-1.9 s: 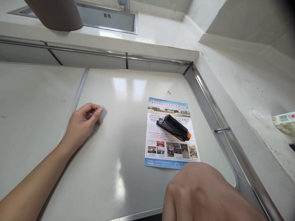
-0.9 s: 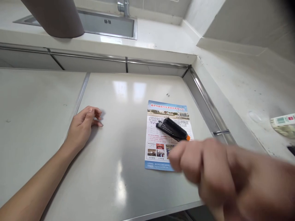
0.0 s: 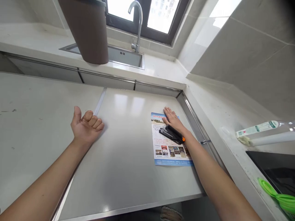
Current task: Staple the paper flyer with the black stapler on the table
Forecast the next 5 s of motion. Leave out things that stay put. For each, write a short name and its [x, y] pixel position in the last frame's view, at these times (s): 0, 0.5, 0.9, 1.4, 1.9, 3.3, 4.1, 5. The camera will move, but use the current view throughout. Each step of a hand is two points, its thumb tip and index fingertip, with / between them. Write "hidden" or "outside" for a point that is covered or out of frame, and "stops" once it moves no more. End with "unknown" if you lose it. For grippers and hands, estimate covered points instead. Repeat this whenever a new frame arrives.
printed paper flyer: [171, 138] [126, 137] [114, 138] stops
black stapler with orange button: [172, 134] [127, 130] [115, 130] stops
left hand: [77, 106]/[85, 123] [73, 109]/[84, 126] [70, 109]/[82, 125] [71, 106]/[82, 125] [69, 104]/[82, 122] [82, 106]/[84, 122] [87, 107]/[86, 120] [88, 108]/[84, 119]
right hand: [163, 119]/[162, 110] [123, 113]/[122, 104] [120, 107]/[119, 101] [175, 113]/[173, 114] [172, 118]/[169, 118] [184, 139]/[183, 137] unknown

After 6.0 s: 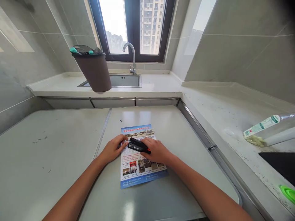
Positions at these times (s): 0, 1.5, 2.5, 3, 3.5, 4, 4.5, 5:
black stapler with orange button: [140, 146] [142, 144] [141, 146] [141, 144] [149, 137] [146, 144] [149, 146] [149, 146]
short silver staple strip: hidden hidden hidden hidden [120, 138] [123, 141] [133, 156] [158, 138]
left hand: [127, 142]/[128, 143] [132, 150]/[133, 145] [132, 148]/[131, 146] [128, 142]/[132, 138] [122, 139]/[126, 131] [125, 140]/[128, 134] [134, 159]/[138, 147] [129, 156]/[133, 145]
right hand: [143, 153]/[141, 145] [153, 139]/[155, 147] [142, 149]/[143, 144] [147, 147]/[139, 146] [150, 140]/[149, 133] [148, 149]/[146, 144] [136, 161]/[135, 158] [142, 153]/[141, 156]

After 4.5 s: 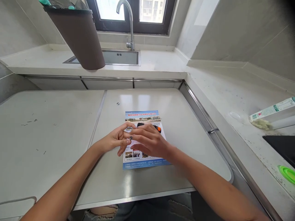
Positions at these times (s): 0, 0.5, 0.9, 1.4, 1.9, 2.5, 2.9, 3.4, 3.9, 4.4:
short silver staple strip: [130, 139] [157, 121] [170, 113] [162, 104] stops
left hand: [131, 141]/[135, 130] [126, 139]/[130, 127] [115, 118]/[115, 120] [115, 117]/[116, 120] [117, 108]/[120, 103] [117, 116]/[122, 114] [121, 114]/[125, 116] [120, 112]/[124, 114] [126, 117]/[127, 117] [127, 117]/[128, 116]
right hand: [133, 144]/[132, 141] [139, 136]/[138, 139] [166, 112]/[166, 113] [166, 111]/[166, 112] [165, 112]/[166, 115] [165, 112]/[166, 115] [163, 113]/[164, 116] [162, 114]/[163, 117] [161, 114]/[163, 117] [153, 119]/[156, 122]

